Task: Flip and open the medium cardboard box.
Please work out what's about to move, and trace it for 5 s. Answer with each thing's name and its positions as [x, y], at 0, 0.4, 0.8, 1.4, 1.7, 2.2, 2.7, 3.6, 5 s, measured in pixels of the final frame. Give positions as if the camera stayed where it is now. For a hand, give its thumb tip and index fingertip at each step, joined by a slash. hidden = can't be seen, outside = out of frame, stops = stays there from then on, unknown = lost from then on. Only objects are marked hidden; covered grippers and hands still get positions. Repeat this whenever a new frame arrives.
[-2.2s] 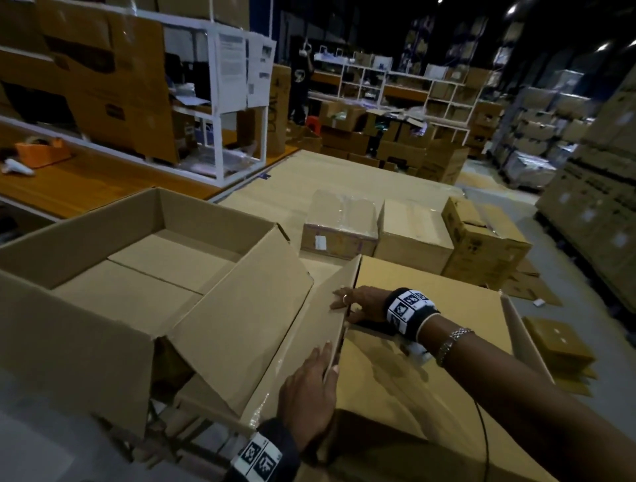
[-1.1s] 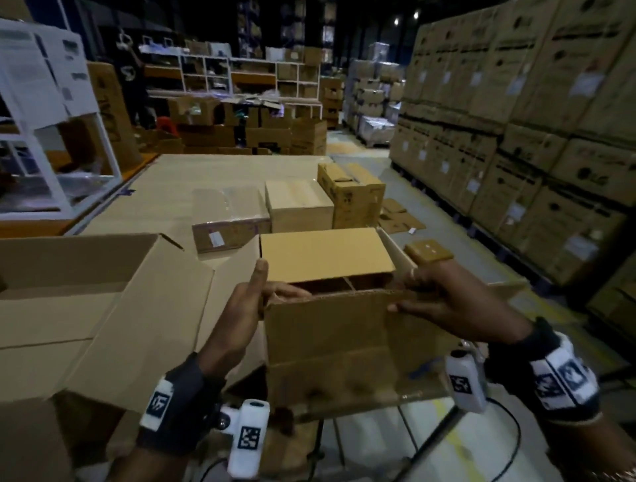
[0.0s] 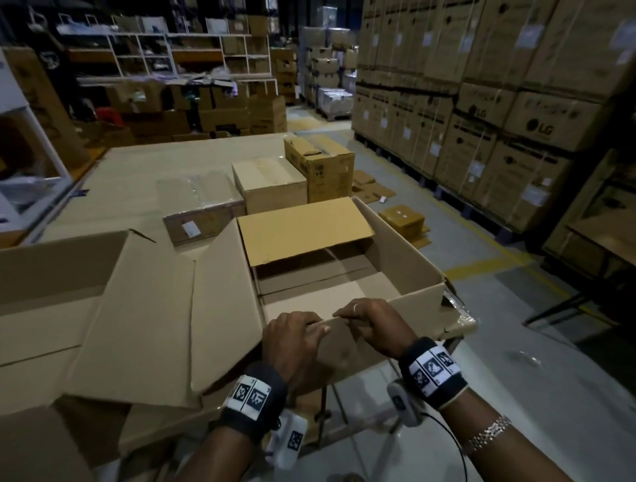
medium cardboard box with yellow-brown outside: [328, 283] [326, 283] [318, 285] [318, 285] [315, 263] [312, 253] [309, 263] [312, 276] [320, 278]
left hand: [330, 322]/[323, 327] [322, 318]/[308, 334] [311, 302]/[299, 310] [301, 273]/[295, 273] [294, 260]/[285, 255] [257, 225]/[255, 205] [250, 245]/[251, 212] [265, 254]/[258, 218] [214, 310]/[198, 287]
right hand: [348, 323]/[334, 319] [399, 301]/[390, 297] [380, 292]/[368, 286] [315, 264]/[319, 263] [324, 248]/[320, 242] [291, 201]/[289, 187] [298, 212]/[290, 199] [349, 242]/[344, 228] [434, 259]/[443, 256]

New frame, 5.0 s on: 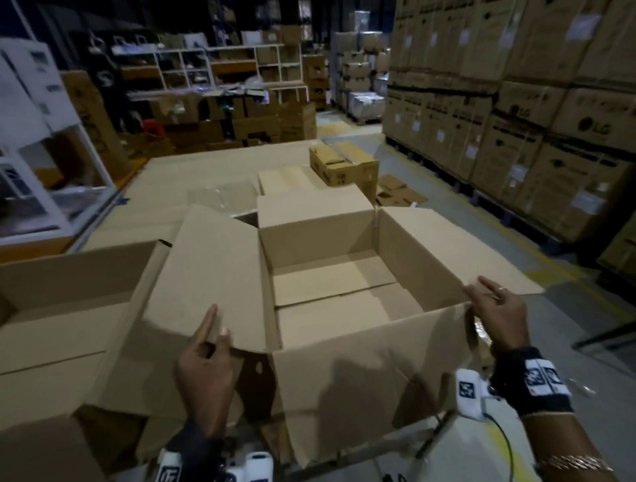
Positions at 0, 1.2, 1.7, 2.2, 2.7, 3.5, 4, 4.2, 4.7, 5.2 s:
medium cardboard box with yellow-brown outside: [338, 298] [311, 277] [198, 263] [54, 279] [2, 307] outside [45, 357] [50, 368] [59, 363] [74, 350]
left hand: [227, 329]/[212, 305] [198, 228]/[206, 191] outside outside outside outside outside outside outside outside
right hand: [464, 283]/[475, 278] [424, 210]/[407, 196] [281, 186]/[272, 165] [73, 158]/[57, 136] outside outside outside [12, 333]/outside [77, 325]/[73, 301] outside

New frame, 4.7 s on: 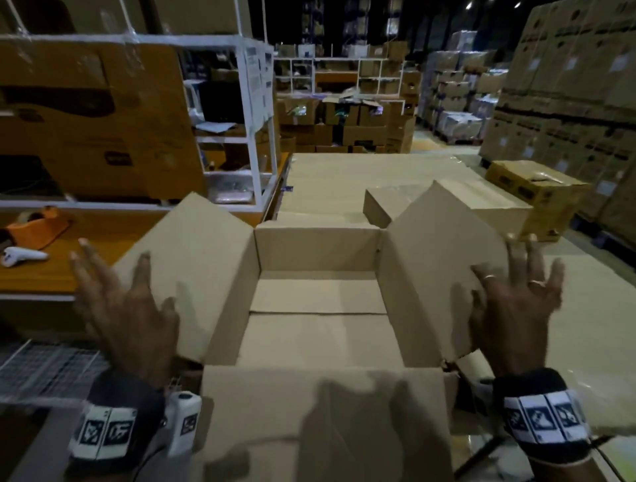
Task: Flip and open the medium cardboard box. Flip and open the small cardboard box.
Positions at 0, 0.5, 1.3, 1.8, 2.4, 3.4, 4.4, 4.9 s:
medium cardboard box with yellow-brown outside: [320, 323] [319, 314] [305, 306] [297, 302] stops
small taped cardboard box with purple markings: [390, 204] [390, 204] [390, 204] [390, 204] [390, 204] [390, 204] [417, 211] [415, 214]
left hand: [173, 304]/[150, 260] [309, 380]/[280, 383] [284, 379]/[258, 380] [352, 363]/[352, 360] [610, 412]/[606, 399] [475, 232]/[458, 219] [421, 237]/[391, 234] [413, 233]/[395, 232]
right hand: [481, 297]/[478, 274] [349, 377]/[360, 381] [328, 376]/[333, 367] [395, 354]/[391, 346] [609, 411]/[609, 394] [517, 226]/[516, 214] [449, 223]/[458, 209] [449, 235]/[451, 211]

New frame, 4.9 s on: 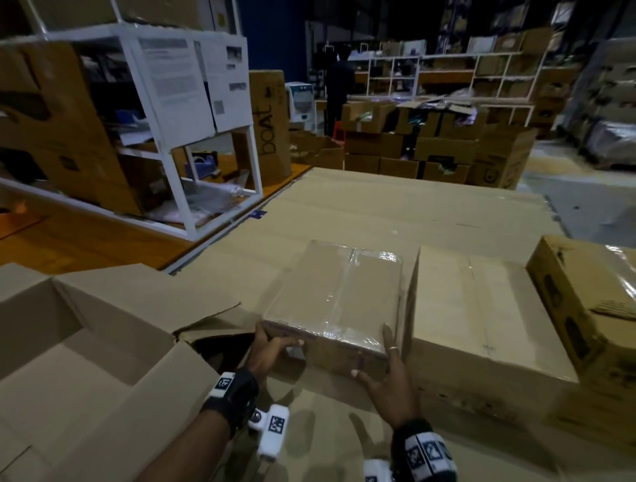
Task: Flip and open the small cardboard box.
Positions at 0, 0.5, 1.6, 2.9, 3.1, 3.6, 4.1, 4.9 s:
small taped cardboard box with purple markings: [338, 306] [340, 337] outside outside outside hidden outside outside
left hand: [298, 344]/[278, 331] [287, 352]/[265, 336] outside outside outside unknown
right hand: [354, 372]/[382, 326] [372, 415]/[395, 368] unknown

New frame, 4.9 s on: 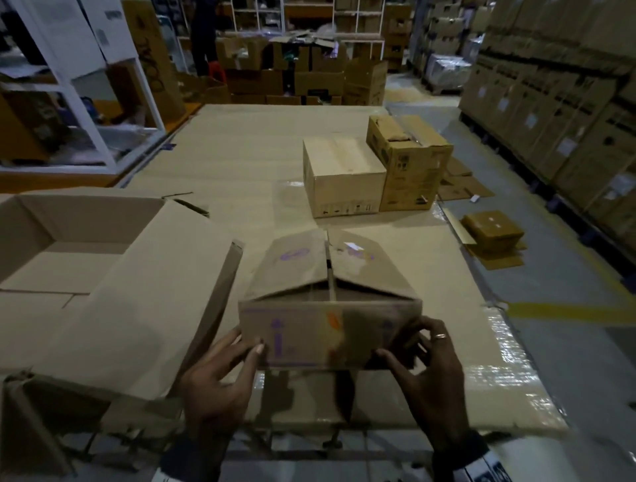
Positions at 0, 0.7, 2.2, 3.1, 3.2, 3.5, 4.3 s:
small taped cardboard box with purple markings: [330, 303] [329, 303] [353, 305] [345, 293] [334, 297] [321, 296] [299, 313]
left hand: [260, 352]/[257, 340] [283, 329]/[286, 324] [387, 276]/[394, 264] [333, 309]/[345, 290] [308, 340]/[321, 304] [289, 370]/[288, 314] [250, 353]/[237, 332]
right hand: [380, 352]/[406, 334] [349, 364]/[351, 363] [397, 298]/[399, 285] [358, 300]/[350, 293] [346, 314]/[339, 305] [325, 327]/[315, 312] [256, 319]/[237, 322]

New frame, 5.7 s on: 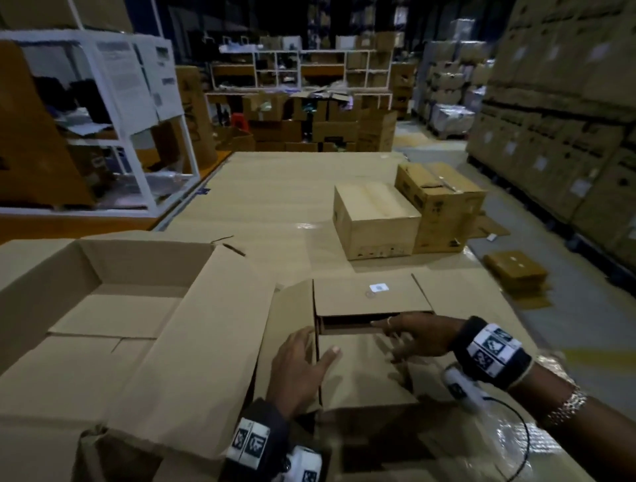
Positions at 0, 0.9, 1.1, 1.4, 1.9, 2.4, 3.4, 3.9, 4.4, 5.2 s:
small taped cardboard box with purple markings: [368, 343] [377, 359] [377, 359] [378, 358] [377, 359] [378, 359] [369, 324] [368, 331] [361, 337] [369, 349]
left hand: [339, 348]/[317, 327] [355, 419]/[354, 392] [369, 413]/[365, 411] [365, 411]/[363, 411] [355, 403]/[349, 413] [333, 343]/[334, 335] [334, 287]/[334, 261] [321, 293]/[328, 273] [322, 294]/[330, 272] [340, 364]/[338, 356]
right hand: [390, 356]/[379, 335] [403, 446]/[396, 396] [376, 416]/[369, 397] [378, 418]/[368, 404] [435, 406]/[428, 410] [432, 298]/[428, 296] [357, 281]/[360, 253] [357, 280]/[350, 279] [375, 276]/[380, 278] [445, 382]/[451, 374]

